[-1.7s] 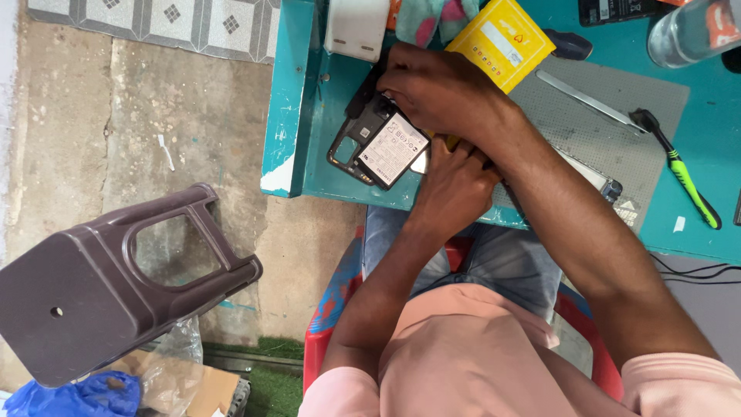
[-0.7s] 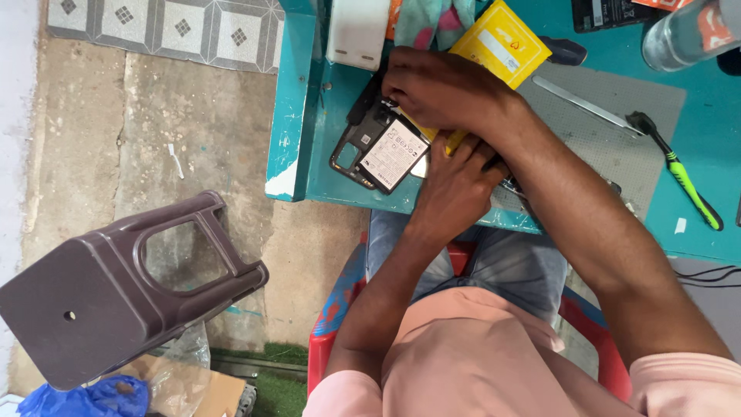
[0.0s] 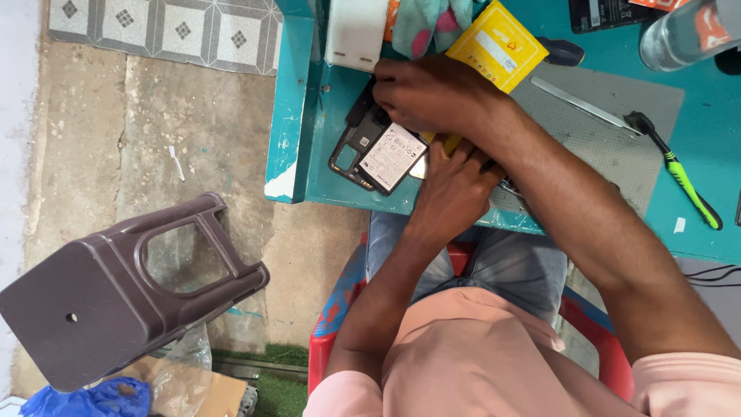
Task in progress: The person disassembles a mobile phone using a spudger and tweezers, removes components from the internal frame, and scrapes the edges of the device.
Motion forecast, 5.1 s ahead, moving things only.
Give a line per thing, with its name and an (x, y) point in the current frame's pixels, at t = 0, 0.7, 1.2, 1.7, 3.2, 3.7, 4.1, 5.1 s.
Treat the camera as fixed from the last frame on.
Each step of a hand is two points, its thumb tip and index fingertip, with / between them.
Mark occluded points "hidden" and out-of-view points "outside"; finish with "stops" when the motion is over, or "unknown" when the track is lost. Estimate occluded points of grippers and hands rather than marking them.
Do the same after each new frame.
opened phone frame with circuit board: hidden (521, 190) (559, 198) (548, 185) (544, 174) stops
right hand: (393, 107)/(389, 100) (400, 89)/(403, 75) (488, 96)/(483, 102) (546, 186)/(553, 178) (516, 208)/(513, 193) (511, 211)/(515, 197) (512, 211)/(515, 196) (526, 198)/(536, 191)

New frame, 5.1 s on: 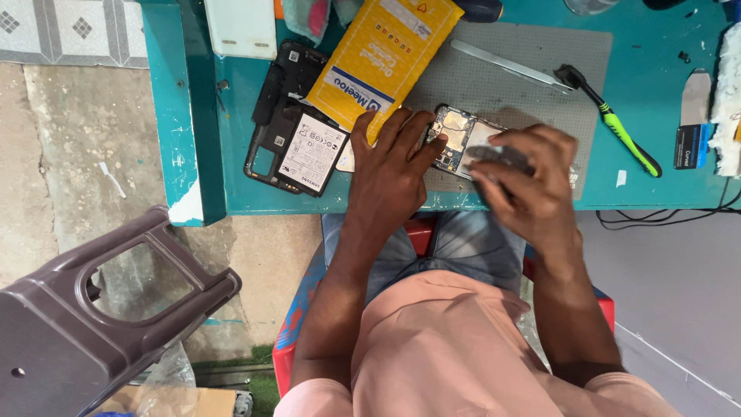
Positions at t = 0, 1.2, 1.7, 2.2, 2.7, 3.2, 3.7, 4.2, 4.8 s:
opened phone frame with circuit board: (482, 146) (491, 169) (490, 180) (490, 151) (496, 153) stops
black and orange screwdriver: (480, 9) hidden (548, 26) (564, 154) (531, 223) (496, 241) stops
left hand: (418, 158)/(441, 140) (416, 173)/(440, 154) (413, 184)/(438, 163) (418, 163)/(444, 144) stops
right hand: (470, 174)/(478, 165) (476, 52)/(477, 8) (521, 55)/(542, 6) (553, 161)/(598, 106) (506, 219)/(549, 218) (521, 276)/(487, 224) (511, 271)/(485, 221) (518, 271)/(490, 222) (521, 270)/(490, 222)

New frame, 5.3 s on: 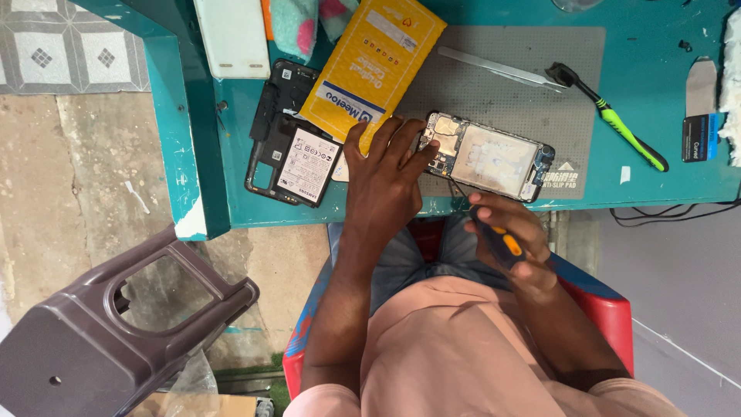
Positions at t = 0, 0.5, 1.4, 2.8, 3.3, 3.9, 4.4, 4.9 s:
opened phone frame with circuit board: (487, 156) (487, 151) (466, 151) (479, 153) (476, 154) (471, 152) (478, 153) (472, 155)
black and orange screwdriver: (494, 234) (482, 180) (484, 161) (479, 172) (476, 175) (477, 179) (471, 176) (478, 176)
right hand: (513, 255)/(491, 217) (469, 187)/(505, 169) (453, 181)/(495, 139) (457, 192)/(492, 162) (461, 194)/(480, 157) (450, 194)/(476, 162) (458, 196)/(477, 160) (456, 191)/(484, 153)

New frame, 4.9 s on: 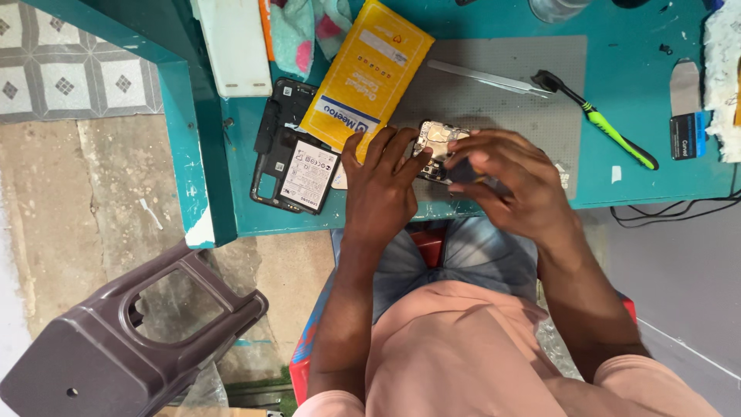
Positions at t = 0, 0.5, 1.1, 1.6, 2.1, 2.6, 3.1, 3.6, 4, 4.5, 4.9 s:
right hand: (448, 190)/(467, 149) (448, 197)/(471, 152) (443, 196)/(465, 161) (435, 192)/(473, 152) (441, 198)/(458, 169) (448, 194)/(468, 162) (444, 193)/(467, 158) (437, 191)/(466, 152) (435, 194)/(464, 153) (437, 198)/(469, 157) (434, 199)/(463, 156)

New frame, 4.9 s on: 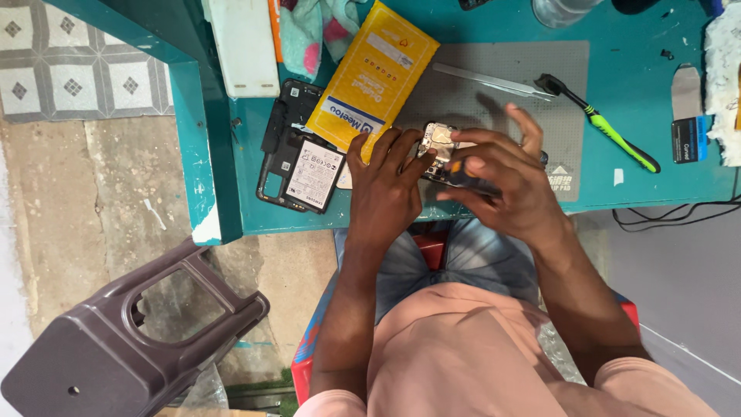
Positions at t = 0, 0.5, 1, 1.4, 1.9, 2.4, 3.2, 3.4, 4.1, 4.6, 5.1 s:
opened phone frame with circuit board: (468, 159) (470, 157) (475, 162) (485, 167) (486, 165) (483, 165) (489, 183) (461, 189) (453, 184) (453, 173) (455, 173)
black and orange screwdriver: (464, 173) (465, 170) (480, 167) (679, 69) (634, 64) (604, 100) stops
metal tweezers: (492, 81) (492, 81) (492, 81) (492, 81) (492, 81) (492, 81) (492, 81) (492, 81) (492, 81) (492, 81) (479, 92)
left hand: (413, 175)/(432, 155) (414, 172)/(434, 155) (415, 175)/(435, 157) (412, 174)/(433, 157) (405, 175)/(433, 152) (399, 174)/(428, 141) (463, 232)/(414, 113) (451, 261)/(414, 114) (462, 254)/(435, 115) (465, 242)/(454, 125) (466, 248)/(457, 128)
right hand: (440, 201)/(470, 157) (440, 192)/(475, 160) (450, 191)/(501, 156) (636, 102)/(730, 56) (650, 95)/(667, 52) (492, 212)/(511, 155) (548, 191)/(478, 179) (504, 193)/(461, 186) (478, 190)/(448, 199) (507, 164)/(507, 167) (506, 114)/(512, 99)

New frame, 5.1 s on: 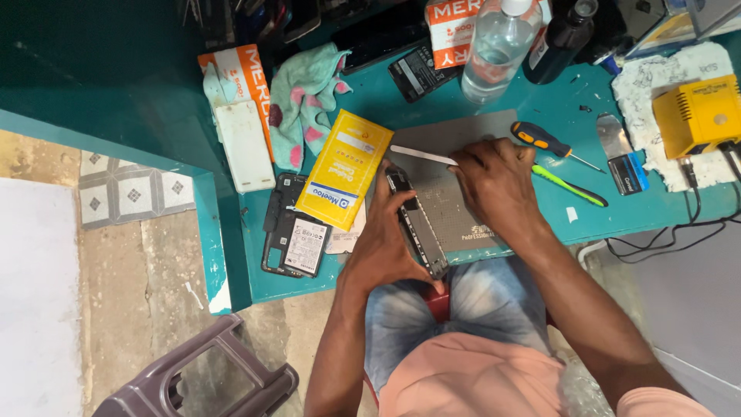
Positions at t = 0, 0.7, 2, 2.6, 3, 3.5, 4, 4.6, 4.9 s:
metal tweezers: (438, 158) (433, 158) (505, 251) (492, 284) (486, 288) (483, 287) (478, 284) (468, 290) (470, 291)
left hand: (444, 288)/(409, 189) (450, 282)/(422, 186) (449, 280)/(414, 187) (444, 278)/(417, 185) (444, 278)/(420, 187) stops
right hand: (454, 172)/(455, 159) (458, 176)/(459, 165) (486, 241)/(489, 226) (475, 267)/(475, 257) (473, 272)/(472, 263) (470, 271)/(469, 262) (465, 270)/(465, 258) (456, 277)/(454, 265) (455, 279)/(459, 264)

